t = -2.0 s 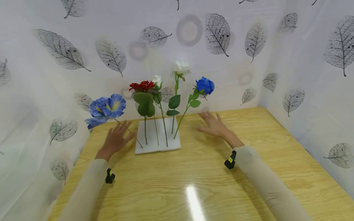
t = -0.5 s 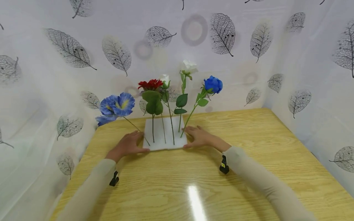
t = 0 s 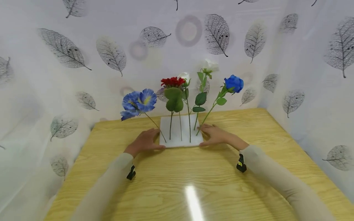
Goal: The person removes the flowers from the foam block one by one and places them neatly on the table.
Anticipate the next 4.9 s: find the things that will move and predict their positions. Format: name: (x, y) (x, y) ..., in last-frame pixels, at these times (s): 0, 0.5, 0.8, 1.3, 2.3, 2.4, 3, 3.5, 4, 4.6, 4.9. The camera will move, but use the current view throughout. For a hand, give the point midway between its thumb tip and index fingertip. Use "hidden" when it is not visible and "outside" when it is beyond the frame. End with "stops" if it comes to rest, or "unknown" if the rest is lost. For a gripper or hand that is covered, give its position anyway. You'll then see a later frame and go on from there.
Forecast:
white foam block: (181, 131) (203, 129) (213, 128) (219, 126) stops
light blue iris flower: (143, 109) (171, 106) (185, 104) (191, 102) (191, 102) (191, 102) (192, 103) (195, 101) (197, 99) (193, 93) (186, 90)
red flower with broad leaves: (174, 101) (202, 99) (214, 97) (221, 96) stops
purple flower: hidden (190, 88) (203, 86) (209, 84) stops
left hand: (162, 141) (184, 140) (195, 137) (201, 134) (203, 127) (203, 127) (205, 127) (205, 126) (206, 124) (202, 120) (194, 120)
right hand: (199, 136) (220, 134) (229, 133) (235, 134) stops

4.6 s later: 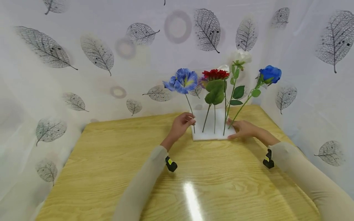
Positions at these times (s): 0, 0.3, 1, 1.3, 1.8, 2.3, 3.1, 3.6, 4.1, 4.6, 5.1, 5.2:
light blue iris flower: (185, 91) (178, 88) (147, 91) (133, 95) (114, 105) (111, 116) (108, 127) stops
left hand: (194, 119) (186, 119) (154, 123) (137, 127) (118, 137) (110, 147) (107, 152) (107, 151) (108, 152) (108, 151) (118, 134) (123, 131)

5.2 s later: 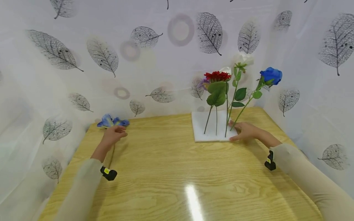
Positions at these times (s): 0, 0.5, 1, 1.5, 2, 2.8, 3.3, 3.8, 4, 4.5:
left hand: (126, 131) (157, 122) (185, 123) (199, 122) (206, 125) stops

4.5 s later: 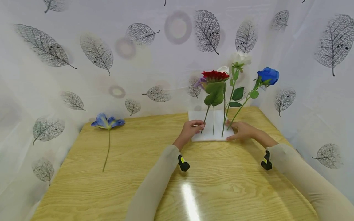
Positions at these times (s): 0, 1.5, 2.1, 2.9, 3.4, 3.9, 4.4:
red flower with broad leaves: (214, 95) (202, 89) (185, 85) (150, 91) (136, 96) (125, 107) (120, 112)
left hand: (205, 124) (197, 122) (182, 121) (148, 127) (130, 133) (118, 142) (114, 145)

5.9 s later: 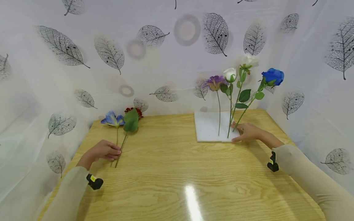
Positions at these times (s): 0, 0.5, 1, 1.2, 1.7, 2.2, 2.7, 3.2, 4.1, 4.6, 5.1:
left hand: (120, 152) (120, 153) (120, 153) (120, 152) (120, 144) (139, 132) (176, 124) (204, 120) (219, 126) stops

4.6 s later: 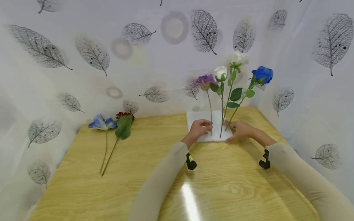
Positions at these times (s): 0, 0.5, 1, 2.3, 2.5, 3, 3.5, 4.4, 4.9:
purple flower: (206, 88) (205, 88) (204, 87) (193, 84) (189, 83) (171, 86) (148, 93) (136, 106) (135, 114)
left hand: (213, 125) (212, 125) (212, 124) (194, 124) (187, 124) (168, 127) (145, 134) (129, 146) (127, 150)

